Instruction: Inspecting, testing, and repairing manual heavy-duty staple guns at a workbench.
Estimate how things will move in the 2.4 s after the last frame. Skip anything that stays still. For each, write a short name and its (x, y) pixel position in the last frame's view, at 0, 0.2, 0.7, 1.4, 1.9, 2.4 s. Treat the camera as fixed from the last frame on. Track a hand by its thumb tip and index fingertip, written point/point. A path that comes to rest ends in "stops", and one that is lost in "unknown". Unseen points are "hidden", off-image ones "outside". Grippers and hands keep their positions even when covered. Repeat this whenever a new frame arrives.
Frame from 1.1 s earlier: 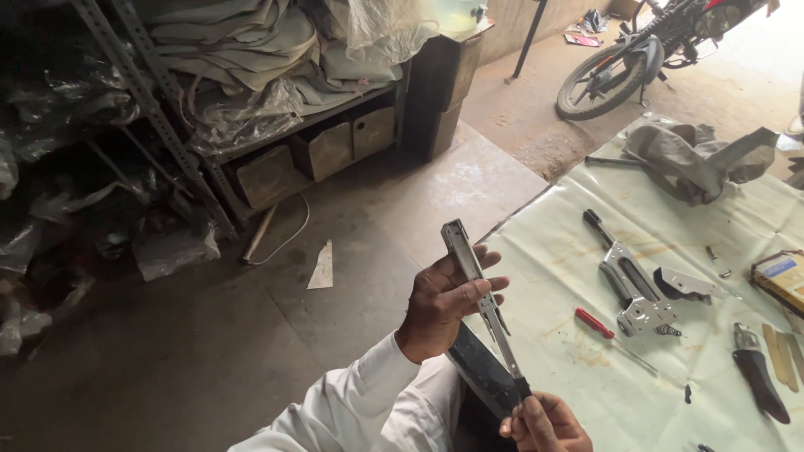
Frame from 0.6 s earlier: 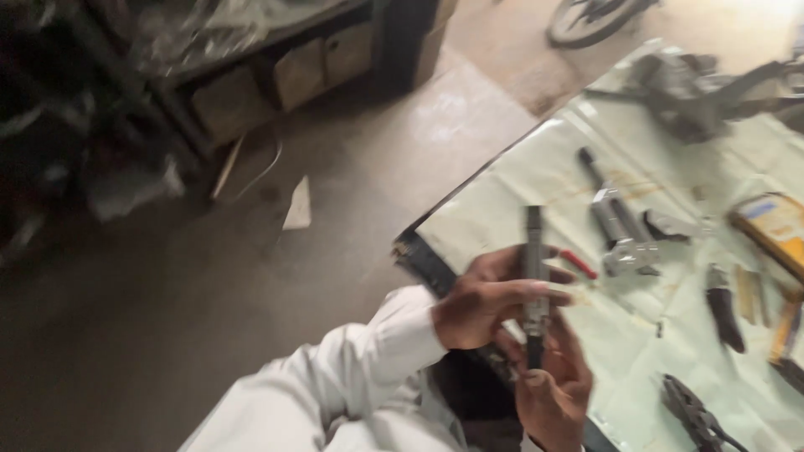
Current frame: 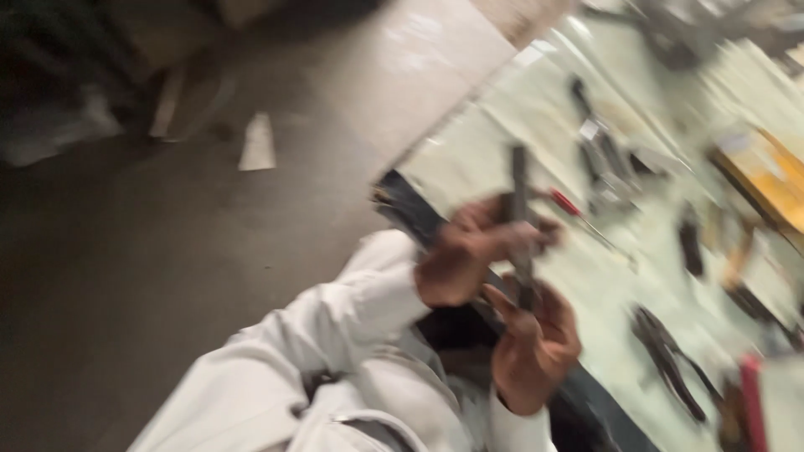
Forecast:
silver staple gun with black handle: (521, 226) (507, 211) (518, 221) (532, 204) (549, 212) (581, 336)
left hand: (526, 234)/(544, 202) (518, 226)/(530, 189) (526, 228)/(536, 195) (511, 179)/(529, 176) (520, 202)/(534, 201) (573, 312)/(567, 321)
right hand: (526, 314)/(538, 279) (537, 305)/(526, 294) (535, 306)/(527, 302) (534, 309)/(540, 300) (519, 296)/(527, 303) (575, 361)/(569, 320)

